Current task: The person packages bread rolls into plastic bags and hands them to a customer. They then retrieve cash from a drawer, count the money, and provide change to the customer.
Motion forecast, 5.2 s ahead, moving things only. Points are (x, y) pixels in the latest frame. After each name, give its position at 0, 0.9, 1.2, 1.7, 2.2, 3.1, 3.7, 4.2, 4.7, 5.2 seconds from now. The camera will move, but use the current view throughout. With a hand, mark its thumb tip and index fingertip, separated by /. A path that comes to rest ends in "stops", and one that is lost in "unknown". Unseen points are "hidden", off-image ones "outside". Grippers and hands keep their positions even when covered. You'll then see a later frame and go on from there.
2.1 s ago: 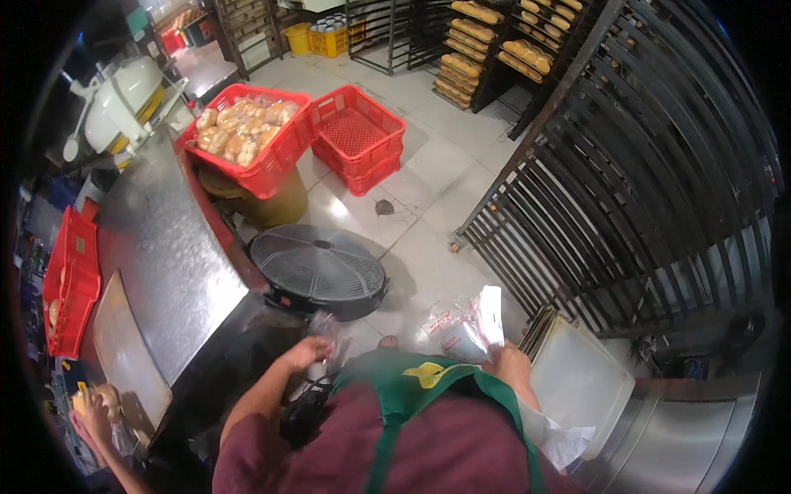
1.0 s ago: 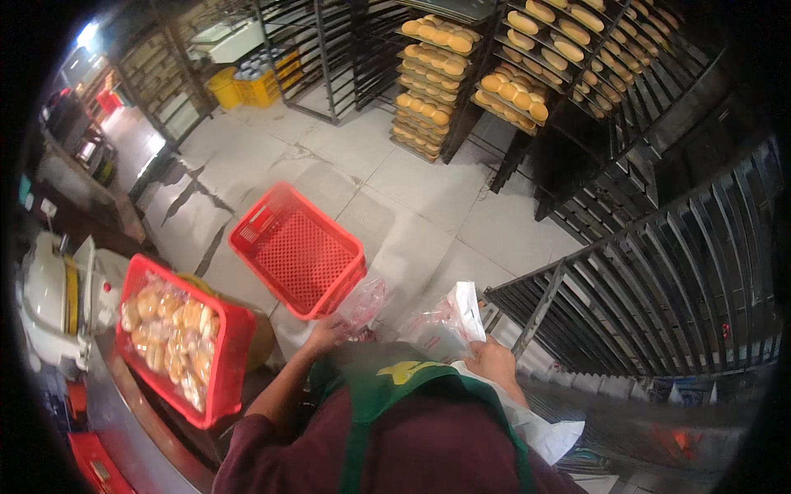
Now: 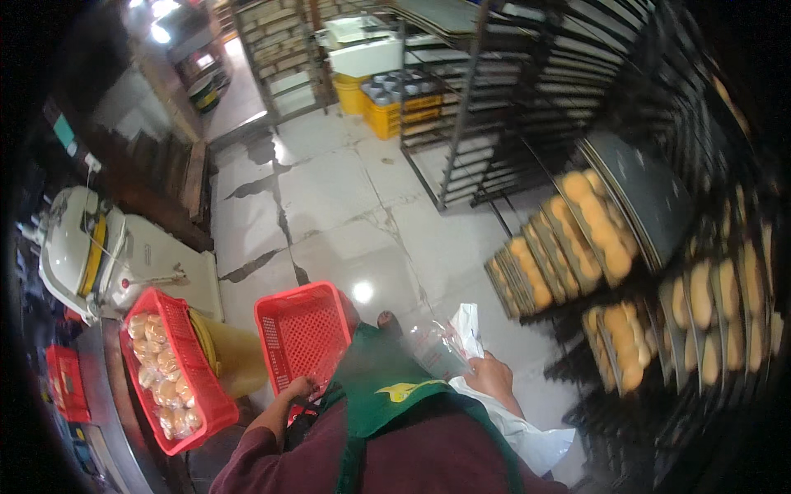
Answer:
single clear plastic bag: (324, 370) hidden hidden (215, 165) (197, 139) (190, 95) (220, 56) (233, 30) (231, 26) (223, 24)
stack of clear bread bags with red print: (435, 343) (311, 141) (279, 113) (235, 92) (222, 80) (222, 47) (235, 32) (242, 22) (243, 18) (236, 19)
small white Eagle bag pack: (468, 333) (315, 125) (281, 102) (237, 86) (227, 73) (226, 43) (242, 26) (246, 19) (248, 14) (240, 16)
left hand: (317, 392)/(314, 388) (286, 281)/(287, 290) (266, 245)/(266, 253) (219, 183)/(219, 189) (205, 149)/(207, 152) (192, 102)/(192, 105) (220, 61)/(220, 63) (229, 35)/(229, 36) (232, 27)/(233, 28) (225, 26)/(226, 27)
right hand: (466, 376)/(468, 368) (334, 134)/(333, 135) (295, 106)/(291, 107) (248, 87)/(246, 89) (231, 75)/(232, 75) (225, 44)/(226, 46) (239, 28)/(241, 29) (246, 19)/(247, 20) (249, 14)/(250, 14) (243, 15)/(243, 15)

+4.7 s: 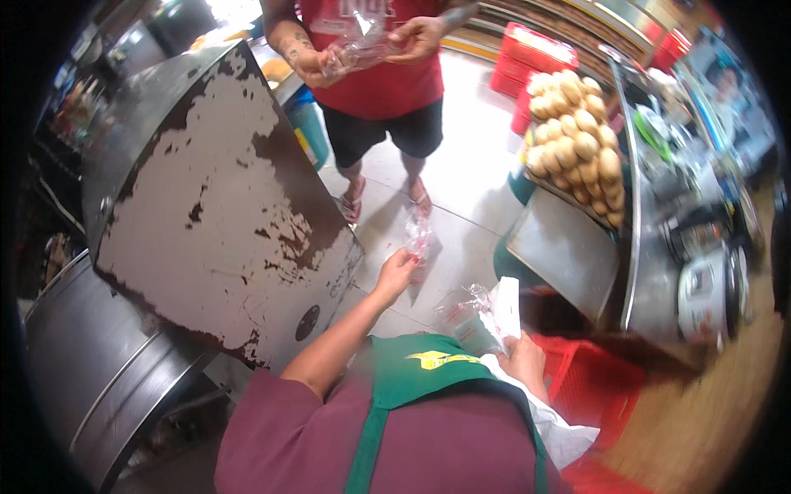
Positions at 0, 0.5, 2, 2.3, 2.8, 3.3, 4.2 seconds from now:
single clear plastic bag: (418, 237) (398, 178) (232, 41) (226, 75) stops
stack of clear bread bags with red print: (470, 321) (467, 198) (428, 49) (420, 41) (411, 17) (389, 5) (322, 11)
small white Eagle bag pack: (507, 311) (492, 161) (428, 22) (419, 16) outside outside (317, 1)
left hand: (415, 260)/(419, 260) (406, 177)/(408, 177) (280, 5)/(276, 6) (268, 32)/(263, 27) (372, 24)/(371, 20) (374, 3)/(372, 2) outside
right hand: (498, 353)/(503, 342) (500, 216)/(501, 208) (449, 46)/(451, 44) (440, 36)/(440, 36) (427, 14)/(421, 14) (402, 0)/(397, 1) (328, 6)/(329, 7)

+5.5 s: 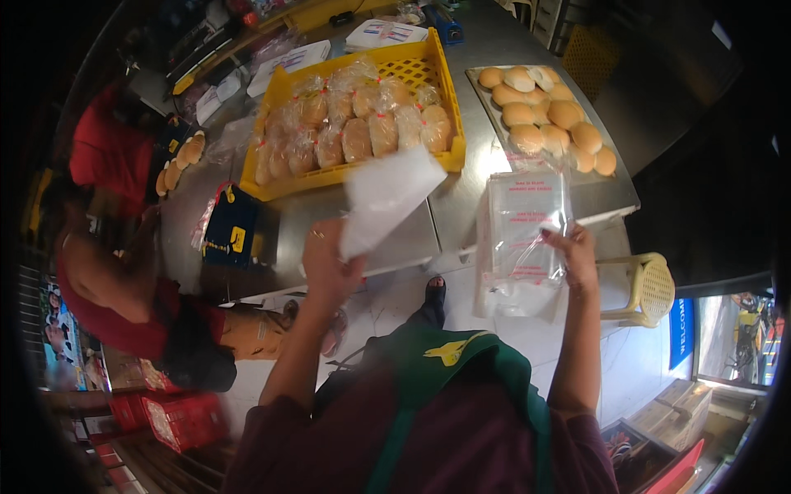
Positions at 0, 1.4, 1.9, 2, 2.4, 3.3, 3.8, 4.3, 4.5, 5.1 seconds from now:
stack of clear bread bags with red print: (524, 235) (532, 228) (537, 228) (535, 228) (519, 215) (567, 208) (543, 196) (506, 168) (509, 171) (414, 224)
small white Eagle bag pack: (388, 198) (366, 214) stops
medium white Eagle bag pack: (386, 33) (390, 38) (408, 20) (405, 11) (405, 32) (475, 180) (471, 167) (471, 167) (471, 167) (470, 186)
left hand: (372, 258)/(358, 228) (392, 49)/(381, 44) (392, 4)/(383, 1) outside outside (445, 182)/(442, 166) (516, 215)/(517, 187) (472, 158)/(460, 123) (487, 185)/(499, 157) (401, 238)/(392, 228)
right hand: (544, 238)/(543, 227) (552, 245)/(547, 238) (554, 247)/(550, 240) (553, 246)/(549, 240) (538, 224)/(535, 225) (581, 217)/(575, 210) (559, 195)/(556, 175) (529, 143)/(523, 143) (511, 148)/(512, 145) (485, 192)/(475, 180)

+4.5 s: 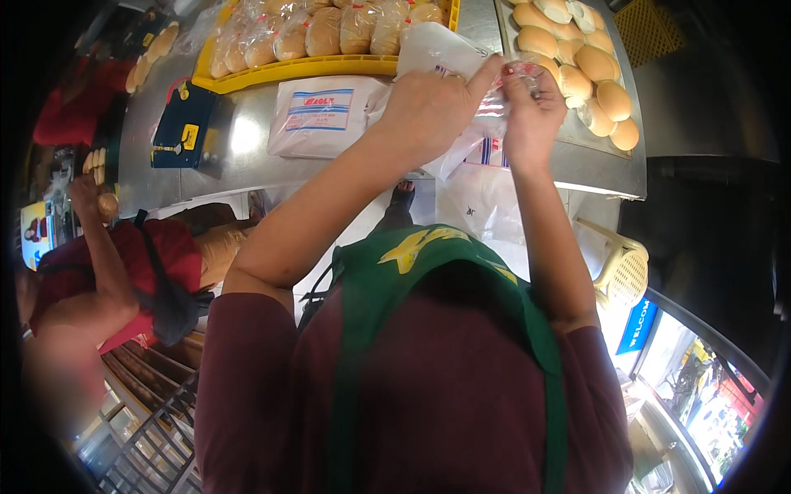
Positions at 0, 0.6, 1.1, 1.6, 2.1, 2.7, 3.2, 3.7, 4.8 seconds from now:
stack of clear bread bags with red print: (497, 101) (369, 134) (387, 134) (450, 122) hidden hidden hidden hidden hidden
medium white Eagle bag pack: (435, 52) (451, 102) (456, 106) (477, 84) (473, 107) (485, 104) (491, 107) (488, 116) (509, 96)
left hand: (461, 110)/(487, 80) (349, 150)/(344, 135) (371, 145)/(365, 131) (452, 139)/(445, 128) (460, 116)/(461, 116) (453, 112)/(450, 93) (473, 108)/(462, 86) (476, 103)/(458, 84) (350, 133)/(362, 136)
right hand: (508, 73)/(511, 70) (468, 113)/(459, 97) (479, 102)/(484, 98) (486, 111)/(490, 105) (453, 89)/(456, 85) (470, 127)/(485, 119) (476, 168)/(477, 168) (485, 189)/(485, 188) (566, 119)/(559, 118)

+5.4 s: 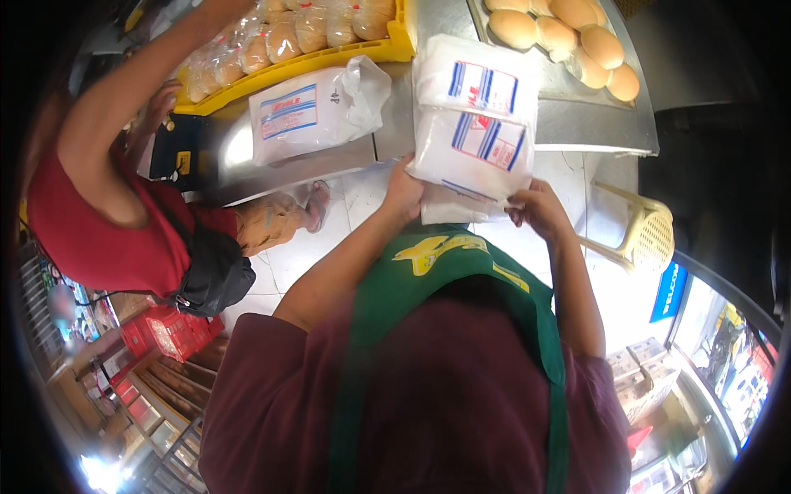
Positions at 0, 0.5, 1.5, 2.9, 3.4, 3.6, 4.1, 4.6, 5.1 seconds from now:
small white Eagle bag pack: (297, 114) (292, 111) (455, 95) (605, 404) (526, 493) (509, 486) (515, 475) (516, 470) (508, 474)
medium white Eagle bag pack: (480, 117) (476, 114) (504, 125) (581, 419) outside (487, 487) (492, 472) (491, 472) (486, 477)
large white Eagle bag pack: (460, 207) (465, 203) (470, 186) (575, 368) (523, 463) (515, 461) hidden hidden hidden
left hand: (432, 156)/(437, 150) (342, 127)/(343, 100) (411, 149)/(418, 137) (612, 379)/(623, 374) (530, 489)/(532, 489) (515, 489)/outside outside outside outside
right hand: (513, 186)/(509, 188) (496, 164)/(493, 151) (471, 139)/(484, 133) (573, 417)/(576, 414) (510, 490)/(507, 483) (502, 473)/(492, 467) (504, 471)/(491, 463) (503, 469)/(493, 462) (498, 472)/(485, 464)

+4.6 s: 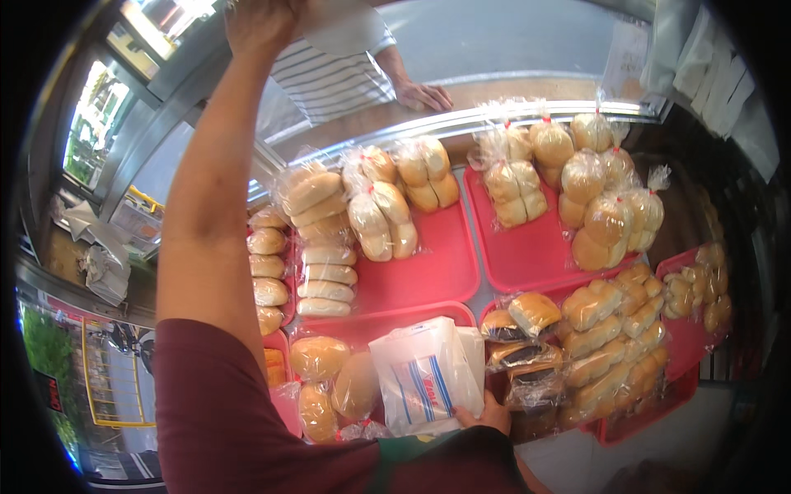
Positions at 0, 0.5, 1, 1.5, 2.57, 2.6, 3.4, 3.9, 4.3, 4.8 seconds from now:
small white Eagle bag pack: (420, 380) (432, 360) (430, 356) (432, 356) (435, 358) (435, 358) (430, 361) (425, 372) stops
medium white Eagle bag pack: (470, 361) (480, 351) (480, 349) (482, 349) (482, 347) (482, 348) (478, 349) (474, 360) stops
metal-framed sliding window pane: (154, 22) hidden (47, 162) stops
white plastic carrier bag: (704, 74) (704, 74) (704, 74) (704, 74) (704, 74) (704, 74) (704, 74) (704, 74) (704, 74) (712, 51)
left hand: outside (224, 122)/(198, 101) (264, 364)/(243, 347) (303, 398)/(283, 383) (309, 395)/(294, 382) (309, 395)/(294, 382) (309, 394)/(294, 380) (307, 394)/(292, 381) (301, 390)/(286, 375) (307, 403)/(288, 384)
right hand: (455, 411)/(473, 394) (462, 390)/(485, 376) (464, 386)/(476, 370) (468, 384)/(477, 367) (468, 387)/(484, 368) (468, 387)/(484, 368) (466, 391)/(488, 377) (578, 316)/(578, 316) (718, 144)/(724, 158) (679, 58)/(690, 82)

